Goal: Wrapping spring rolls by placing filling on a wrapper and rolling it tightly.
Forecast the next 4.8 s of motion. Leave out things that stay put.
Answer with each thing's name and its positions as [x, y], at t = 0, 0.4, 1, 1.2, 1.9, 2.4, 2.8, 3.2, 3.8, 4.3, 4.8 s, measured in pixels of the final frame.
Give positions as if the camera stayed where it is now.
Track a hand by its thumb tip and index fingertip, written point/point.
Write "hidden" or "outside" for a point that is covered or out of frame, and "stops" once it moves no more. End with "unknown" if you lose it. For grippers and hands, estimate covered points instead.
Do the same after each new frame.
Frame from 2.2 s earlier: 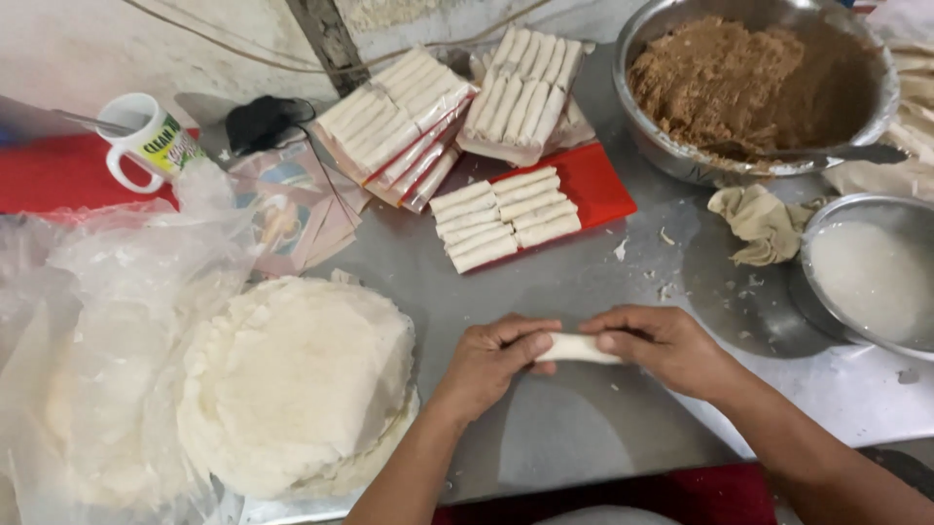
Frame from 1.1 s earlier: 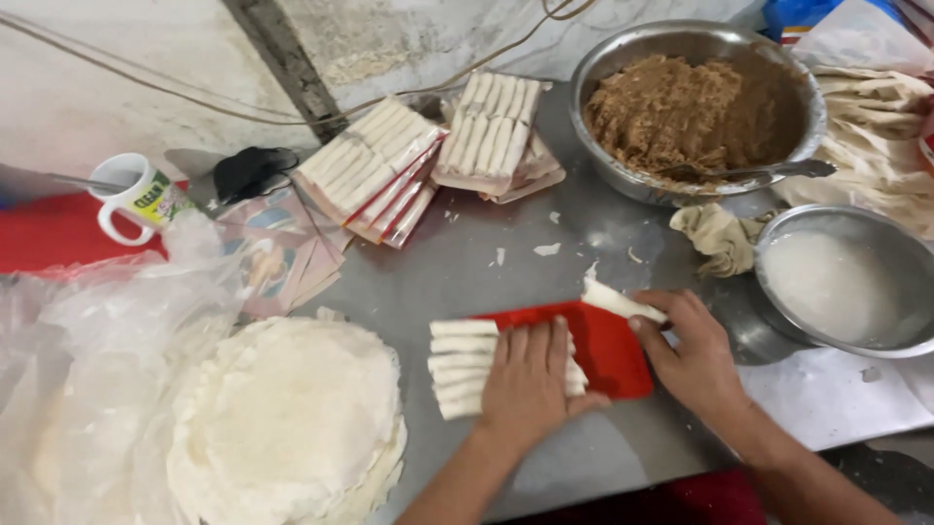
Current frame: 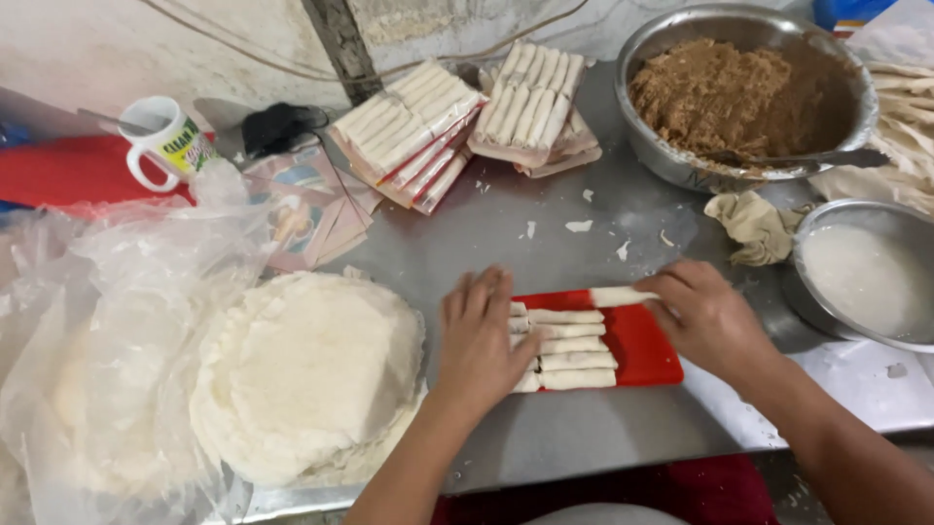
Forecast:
single white spring roll: [623, 296] [558, 300] hidden hidden hidden hidden hidden hidden hidden hidden hidden
red plastic tray: [606, 340] [586, 339] [586, 326] [589, 322] [630, 380] [676, 407] [679, 405] [677, 404] [671, 404] [698, 390] [683, 431]
batch of white spring rolls: [537, 350] [532, 344] [522, 337] [521, 335] [558, 378] [611, 404] [611, 405] [610, 405] [607, 405] [636, 385] [624, 424]
printed pink plastic packet: [299, 211] [299, 211] [299, 211] [298, 207] [311, 206] [497, 278] [482, 251] [478, 250] [469, 273] [470, 284] [486, 299]
left hand: [543, 331]/[508, 278] [559, 381]/[494, 300] [379, 248]/[380, 227] [292, 258]/[295, 257] [274, 227]/[271, 218] [502, 344]/[502, 321] [502, 277]/[463, 280] [480, 302]/[479, 302] [498, 306]/[488, 301] [493, 325]/[488, 323] [502, 363]/[513, 317]
right hand: [650, 300]/[637, 287] [604, 307]/[567, 296] [535, 367]/[526, 297] [528, 379]/[522, 296] [557, 432]/[548, 331] [628, 469]/[602, 359] [620, 465]/[598, 361] [616, 466]/[596, 361] [610, 494]/[589, 356] [641, 448]/[623, 323] [640, 488]/[610, 358]

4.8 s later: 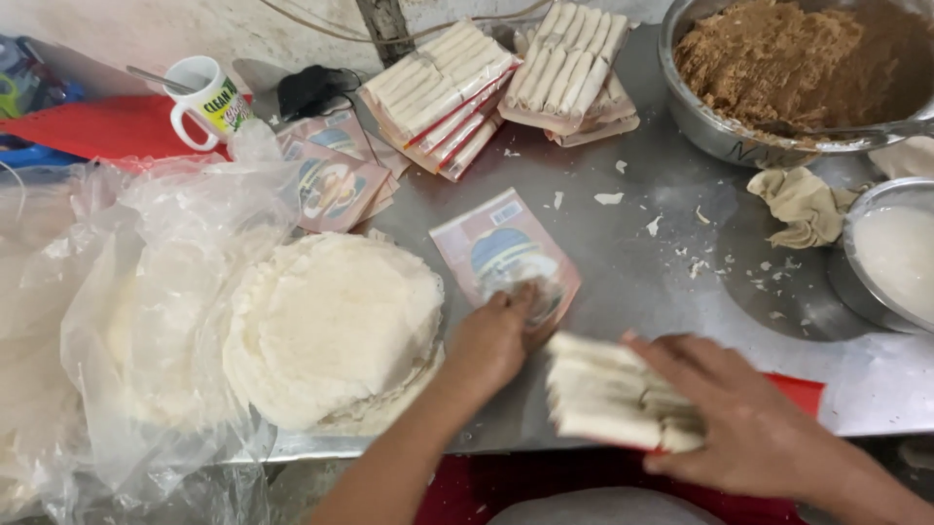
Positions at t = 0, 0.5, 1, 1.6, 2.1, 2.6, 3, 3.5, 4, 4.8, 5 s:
red plastic tray: [700, 408] [691, 404] [708, 371] [708, 385] [655, 364] [641, 372] [717, 456] [690, 240] [719, 108] [637, 303] [637, 303]
batch of white spring rolls: [639, 397] [632, 381] [642, 340] [647, 369] [596, 348] [588, 352] [656, 410] [631, 294] [549, 284] [574, 17] [577, 19]
printed pink plastic packet: [506, 265] [520, 273] [515, 287] [510, 335] [539, 331] [583, 350] [658, 409] [634, 298] [548, 287] [574, 16] [574, 19]
left hand: [519, 332]/[534, 287] [528, 362]/[540, 314] [598, 346]/[599, 284] [607, 429]/[595, 295] [575, 419]/[594, 277] [588, 424]/[599, 288] [676, 495]/[732, 366] [627, 341]/[565, 217] [532, 304]/[513, 222] [560, 58]/[516, 45] [577, 104]/[542, 88]
right hand: [651, 464]/[630, 332] [635, 443]/[622, 320] [640, 406]/[655, 292] [715, 450]/[711, 317] [658, 412]/[657, 304] [715, 462]/[712, 351] [783, 451]/[757, 444] [695, 221]/[791, 241] [805, 103]/[816, 24] [614, 26]/[629, 30] [580, 41]/[595, 30]

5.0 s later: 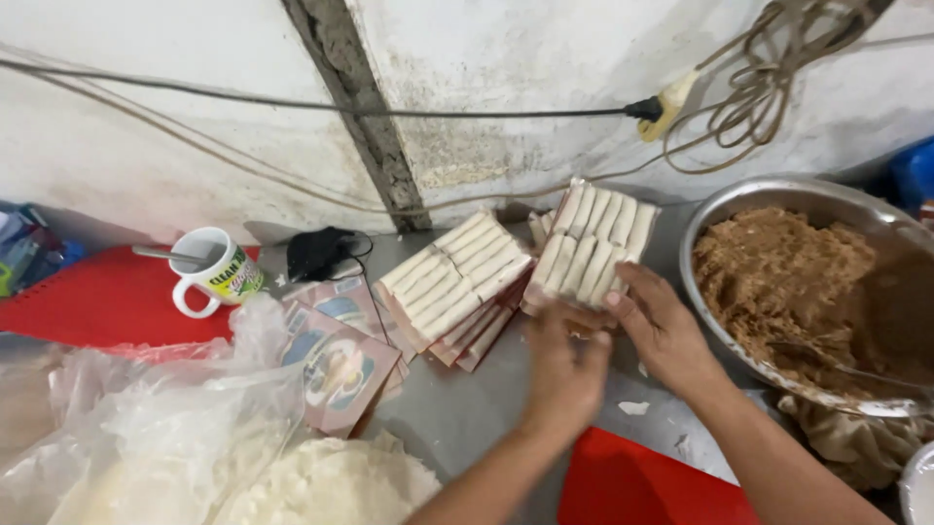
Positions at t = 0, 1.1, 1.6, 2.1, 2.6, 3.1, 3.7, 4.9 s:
red plastic tray: [657, 489] [657, 489] [666, 500] [613, 433] [554, 378] stops
batch of white spring rolls: [594, 245] [545, 260] [549, 262] [549, 262] [549, 262] [549, 262] [542, 251] [535, 259]
printed pink plastic packet: [593, 249] [547, 265] [550, 266] [550, 266] [550, 266] [550, 266] [541, 256] [535, 264]
stack of packaged spring rolls: [576, 270] [554, 283] [547, 290] stops
left hand: [598, 331]/[559, 300] [459, 253]/[432, 270] [420, 367]/[394, 329] outside outside outside/[542, 517] [581, 298]/[579, 284] outside/[586, 503]
right hand: [603, 291]/[614, 265] [516, 237]/[572, 212] [633, 475]/[626, 396] [646, 513]/[638, 515] outside/[558, 500] outside outside outside

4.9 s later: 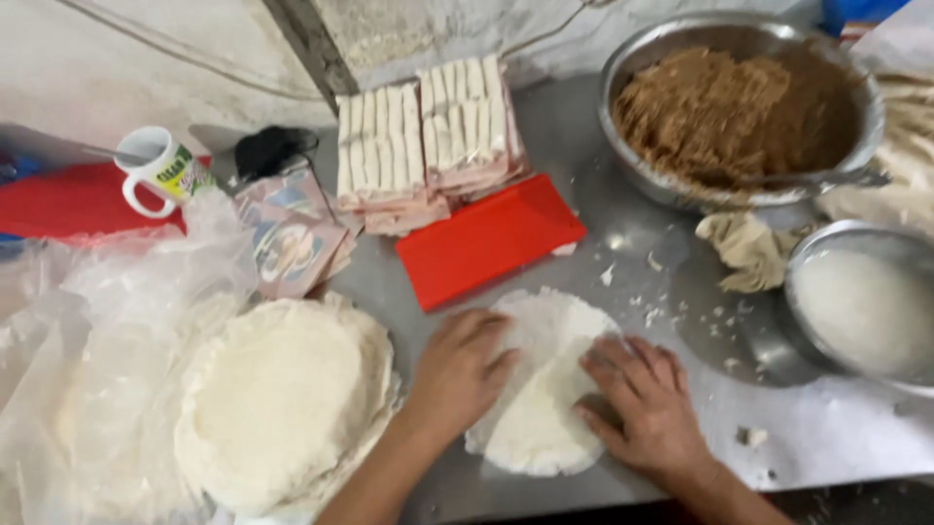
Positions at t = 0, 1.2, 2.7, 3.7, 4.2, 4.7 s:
thin round spring roll wrapper: [543, 382] [564, 383] [563, 389] [547, 387] [553, 392] [556, 398]
thin round spring roll wrapper: [543, 382] [556, 390] [554, 395] [542, 391] [545, 399] [542, 401]
left hand: [518, 352]/[510, 315] [501, 415]/[507, 394] [505, 415]/[506, 393] [455, 367]/[465, 354] [498, 397]/[502, 376] [493, 395]/[500, 372]
right hand: [580, 407]/[586, 365] [518, 413]/[523, 401] [523, 407]/[520, 403] [501, 428]/[492, 414] [511, 396]/[513, 392] [535, 380]/[541, 371]

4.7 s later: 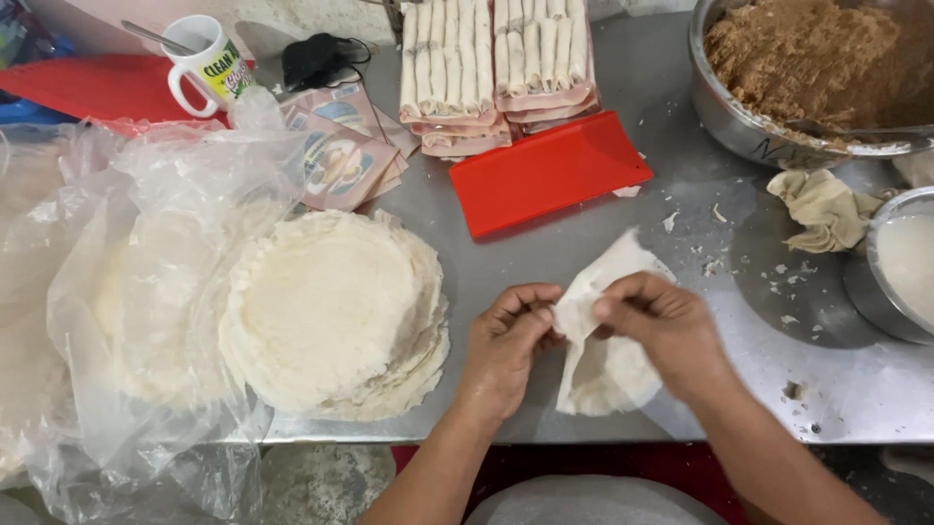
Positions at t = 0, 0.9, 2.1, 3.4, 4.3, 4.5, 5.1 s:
thin round spring roll wrapper: [613, 327] [583, 335] [595, 358] [627, 307] [631, 330] stops
thin round spring roll wrapper: [609, 321] [580, 332] [583, 368] [439, 255] stops
metal fork: [880, 131] [880, 131] [880, 131] [880, 131] [880, 131] [880, 131] [914, 93]
left hand: [553, 314]/[560, 294] [529, 345]/[529, 307] [539, 319]/[546, 296] [609, 362]/[606, 318] [593, 372]/[565, 379] [589, 370]/[570, 360] [610, 350]/[584, 334]
right hand: [595, 306]/[601, 298] [594, 323]/[577, 306] [634, 313]/[623, 289] [645, 379]/[635, 340] [625, 324]/[638, 253] [645, 303]/[662, 238] outside

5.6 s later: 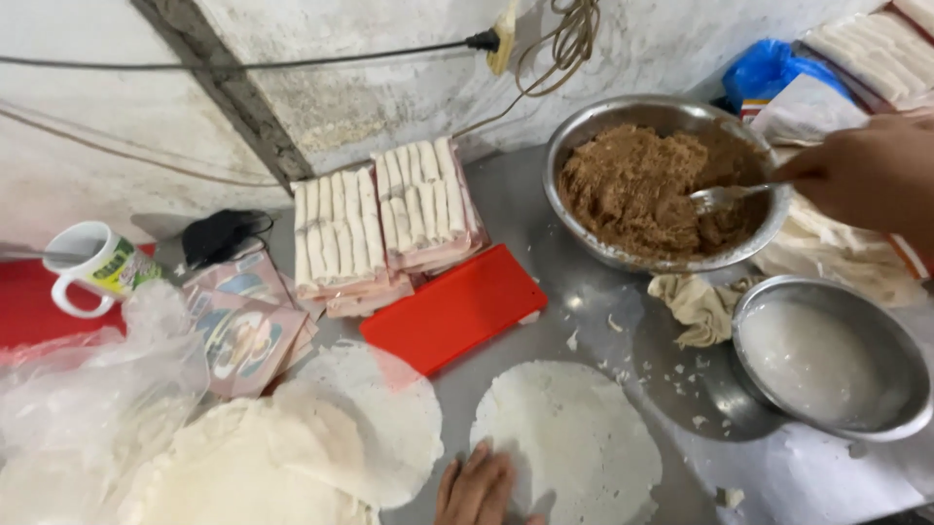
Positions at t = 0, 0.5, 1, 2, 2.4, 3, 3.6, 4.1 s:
thin round spring roll wrapper: [566, 449] [566, 449] [566, 449] [561, 416] [558, 419] [558, 464] [555, 476] [557, 475]
metal fork: [766, 188] [693, 430] [679, 440] [757, 236] stops
dollop of brown filling: [698, 204] [573, 476] [571, 479] [560, 468] [557, 464] [562, 519] hidden hidden
left hand: [534, 504]/[509, 467] [587, 506]/[563, 449] outside/[547, 479] [534, 485]/[532, 453] [489, 471]/[507, 465] outside/[517, 514] outside/[570, 518] outside/[578, 518]
right hand: [798, 169]/[767, 175] [717, 429]/[680, 422] [703, 436]/[666, 427] [589, 489]/[560, 446] [617, 470]/[595, 445] [671, 506]/[640, 512] [668, 495]/[653, 425] [619, 494]/[590, 422]

